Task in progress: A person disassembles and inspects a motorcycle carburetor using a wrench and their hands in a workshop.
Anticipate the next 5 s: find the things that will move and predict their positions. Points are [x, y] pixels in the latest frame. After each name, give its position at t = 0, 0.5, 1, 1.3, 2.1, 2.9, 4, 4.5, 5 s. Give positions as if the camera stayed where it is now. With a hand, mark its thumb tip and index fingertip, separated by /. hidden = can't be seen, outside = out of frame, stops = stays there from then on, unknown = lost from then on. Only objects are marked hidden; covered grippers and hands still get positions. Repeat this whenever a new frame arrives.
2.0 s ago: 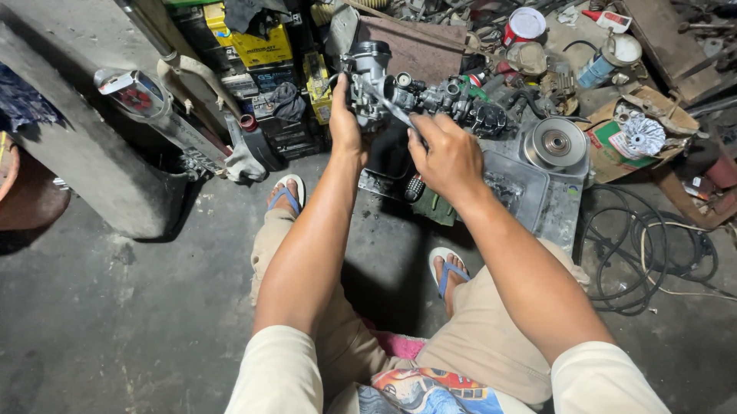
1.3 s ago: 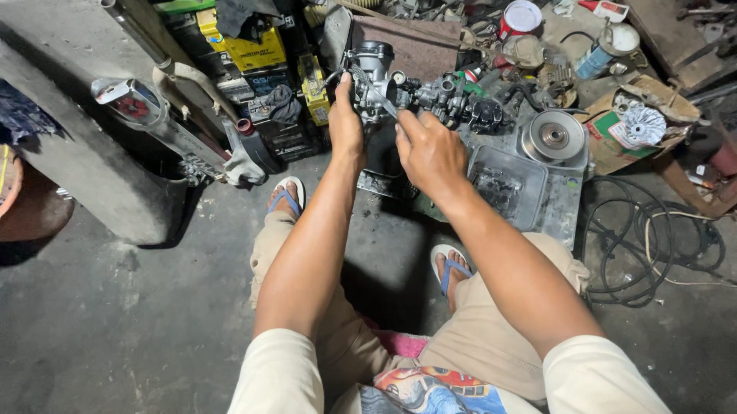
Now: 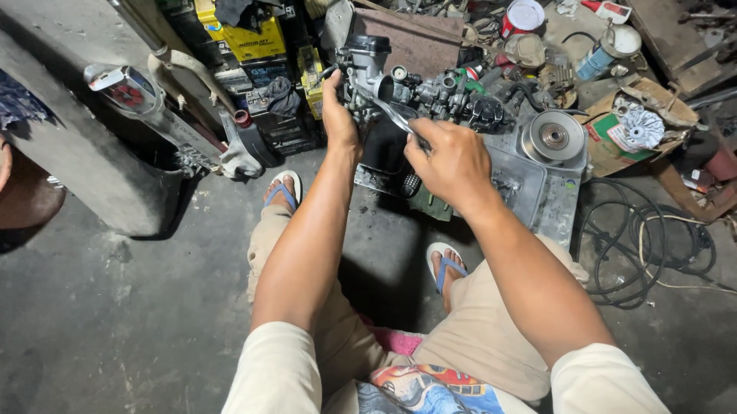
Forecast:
silver carburetor with black cap: [363, 78] [362, 77] [357, 75] [356, 74] [344, 74] [354, 75] [367, 76] [376, 78] [379, 80]
small gray wire brush: [397, 120] [399, 116] [399, 121] [396, 114] [404, 116] [391, 122] [404, 98] [408, 99] [414, 95]
left hand: [334, 73]/[351, 69] [333, 71]/[350, 66] [329, 73]/[344, 67] [327, 71]/[345, 65] [320, 71]/[335, 67] [325, 69]/[343, 69] [351, 69]/[344, 88] [363, 71]/[351, 86] [373, 75]/[354, 86]
right hand: [412, 139]/[410, 128] [414, 137]/[412, 124] [416, 140]/[416, 129] [412, 138]/[411, 124] [422, 139]/[422, 127] [407, 142]/[404, 128] [420, 117]/[417, 103] [421, 118]/[420, 102] [429, 112]/[427, 94]

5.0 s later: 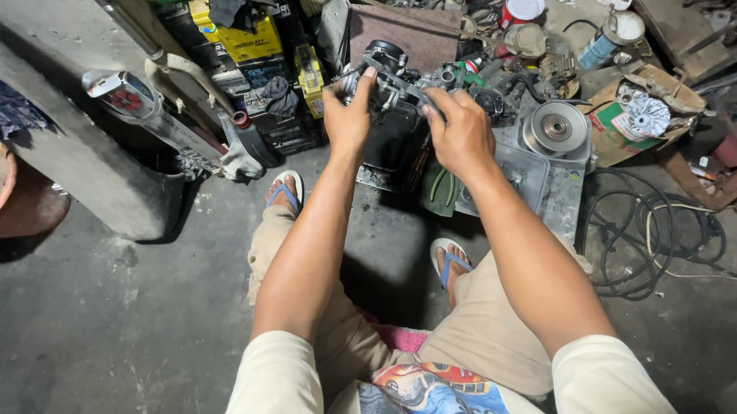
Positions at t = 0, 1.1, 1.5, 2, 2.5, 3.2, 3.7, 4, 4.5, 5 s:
silver carburetor with black cap: [375, 78] [371, 71] [369, 70] [383, 79] [386, 80] [393, 83] stops
small gray wire brush: [412, 92] [421, 89] [419, 87] [430, 92] stops
left hand: [369, 73]/[351, 85] [374, 71]/[347, 79] [382, 75]/[345, 75] [401, 101]/[353, 68] [399, 104]/[359, 67] [405, 110]/[366, 69] stops
right hand: [428, 108]/[425, 91] [442, 106]/[439, 89] [440, 108]/[439, 91] [445, 110]/[447, 95] [440, 112]/[443, 99] [442, 110]/[447, 96] [441, 113]/[445, 100] stops

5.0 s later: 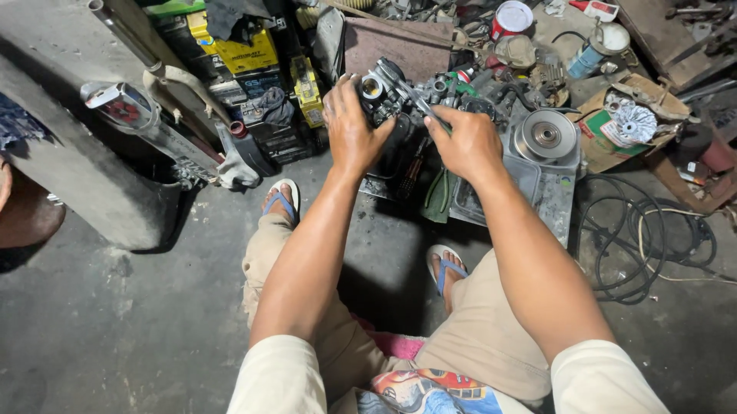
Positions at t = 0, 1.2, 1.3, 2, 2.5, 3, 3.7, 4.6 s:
silver carburetor with black cap: [382, 92] [369, 89] [360, 87] [369, 87] [364, 83] [371, 88] stops
small gray wire brush: [420, 105] [413, 103] [412, 100] [430, 83] [435, 78] [429, 93] [427, 99] [433, 73]
left hand: [393, 118]/[355, 79] [388, 107]/[344, 80] [378, 99]/[338, 83] [346, 75]/[350, 95] [352, 77]/[337, 84] [388, 105]/[352, 76] [385, 108]/[345, 70] [340, 75]/[357, 81]
right hand: [429, 119]/[433, 109] [428, 124]/[433, 113] [433, 122]/[439, 114] [444, 104]/[445, 90] [450, 104]/[451, 88] [445, 112]/[448, 100] [441, 117]/[446, 106] [452, 99]/[449, 87]

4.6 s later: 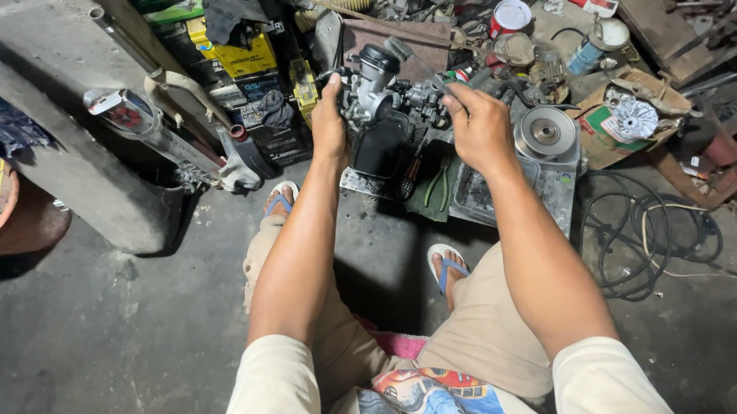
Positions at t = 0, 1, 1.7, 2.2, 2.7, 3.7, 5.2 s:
silver carburetor with black cap: [368, 85] [373, 88] [369, 97] [360, 96] [371, 101] [390, 101] [370, 111]
small gray wire brush: [428, 74] [429, 87] [435, 84] [425, 85] [422, 85] [428, 64] [419, 143]
left hand: [336, 78]/[353, 83] [346, 83]/[343, 86] [334, 87]/[346, 90] [327, 81]/[357, 89] [336, 83]/[364, 94] [405, 123]/[350, 75] [384, 142]/[348, 108]
right hand: [448, 99]/[445, 87] [444, 103]/[445, 94] [452, 103]/[453, 98] [440, 100]/[439, 92] [440, 104]/[440, 96] [425, 95]/[438, 106] [424, 152]/[426, 149]

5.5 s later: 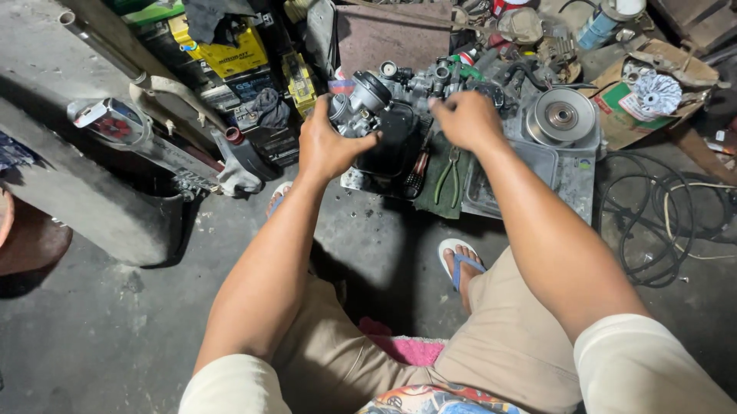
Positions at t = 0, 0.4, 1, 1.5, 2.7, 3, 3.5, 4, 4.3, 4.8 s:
silver carburetor with black cap: [359, 103] [348, 95] [352, 94] [363, 93] [364, 87] [360, 85] [366, 88] [363, 89] [373, 98] [382, 106]
small gray wire brush: [424, 108] [412, 91] [404, 84] [405, 100] [413, 96] [416, 90] [411, 92] [414, 93] [416, 95] [413, 108]
left hand: [378, 136]/[337, 101] [372, 121]/[327, 92] [375, 129]/[328, 90] [384, 126]/[334, 89] [384, 96]/[364, 100] [379, 95]/[356, 96] [389, 108]/[343, 87] [385, 111]/[342, 88] [391, 129]/[350, 90] [392, 142]/[352, 94]
right hand: [435, 107]/[444, 118] [431, 95]/[442, 106] [426, 95]/[434, 110] [422, 109]/[435, 121] [423, 102]/[433, 107] [435, 93]/[446, 101] [423, 94]/[447, 89] [428, 95]/[450, 93] [430, 97]/[450, 93] [424, 109]/[446, 93]

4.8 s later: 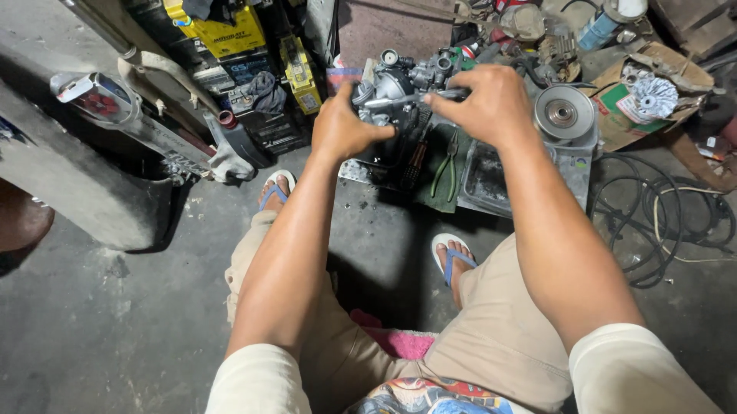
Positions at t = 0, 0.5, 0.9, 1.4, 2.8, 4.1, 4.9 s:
silver carburetor with black cap: [383, 94] [383, 94] [385, 93] [385, 91] [378, 84] [391, 92] [370, 86]
small gray wire brush: [415, 98] [420, 93] [425, 95] [412, 100] [427, 53] [443, 37] [415, 82]
left hand: [392, 132]/[353, 81] [396, 127]/[361, 84] [398, 128]/[360, 78] [401, 124]/[356, 79] [391, 123]/[350, 69] [401, 122]/[387, 101] [384, 112]/[333, 66]
right hand: [426, 98]/[449, 84] [431, 95]/[454, 82] [439, 95]/[463, 84] [422, 102]/[447, 89] [436, 77]/[449, 97] [425, 84]/[420, 80] [430, 91]/[440, 84]

